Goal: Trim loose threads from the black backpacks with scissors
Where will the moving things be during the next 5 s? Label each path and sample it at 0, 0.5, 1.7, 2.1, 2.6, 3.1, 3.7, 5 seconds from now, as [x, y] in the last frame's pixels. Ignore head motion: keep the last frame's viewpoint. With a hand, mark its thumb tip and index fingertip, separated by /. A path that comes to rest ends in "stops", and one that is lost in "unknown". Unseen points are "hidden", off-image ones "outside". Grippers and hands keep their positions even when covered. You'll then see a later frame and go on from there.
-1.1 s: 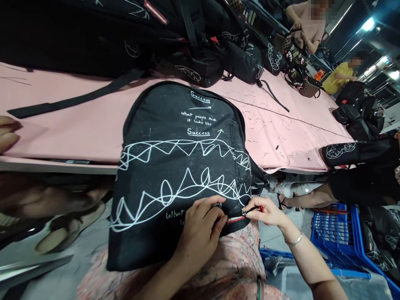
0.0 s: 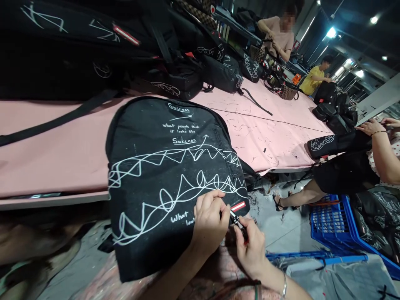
black backpack with white Success scribble print: [175, 185] [176, 184] [177, 181] [178, 178] [179, 175] [179, 173] [174, 200] [168, 193]
small red-handled thread scissors: [238, 224] [260, 205] [243, 207] [246, 186] [229, 146] [238, 130] hidden [248, 186]
left hand: [225, 204]/[225, 214] [241, 251]/[254, 240] [214, 214]/[214, 212] [146, 185]/[154, 174] [121, 123]/[116, 125] [107, 158]/[118, 162] [59, 268]/[75, 247] unknown
right hand: [237, 232]/[236, 221] [264, 204]/[261, 200] [245, 209]/[239, 209] [245, 182]/[240, 179] [217, 135]/[219, 138] [235, 118]/[234, 132] [231, 185]/[235, 185] [239, 181]/[238, 185]

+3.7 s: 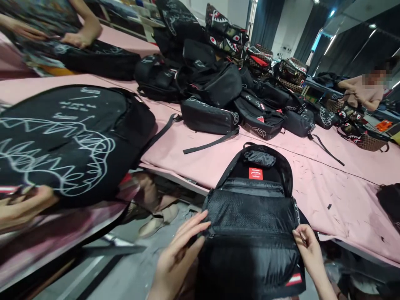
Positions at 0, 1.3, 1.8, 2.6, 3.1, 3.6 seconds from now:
black backpack with white Success scribble print: [251, 223] [249, 214] [255, 225] [259, 225] [257, 229] [255, 227]
small red-handled thread scissors: hidden [313, 247] [314, 268] [277, 199] [273, 216] [269, 202]
right hand: [294, 233]/[296, 235] [305, 235]/[302, 238] [299, 259]/[300, 259] [283, 201]/[270, 187] [283, 214]/[271, 199] [276, 201]/[266, 190]

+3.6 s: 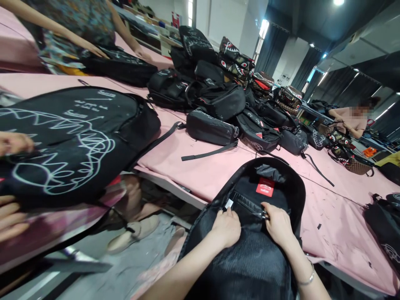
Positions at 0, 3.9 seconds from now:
black backpack with white Success scribble print: [247, 242] [249, 232]
small red-handled thread scissors: [263, 216] [270, 235]
left hand: [240, 221]/[235, 213] [202, 196]/[218, 196]
right hand: [269, 215]/[261, 204] [272, 232]/[265, 227]

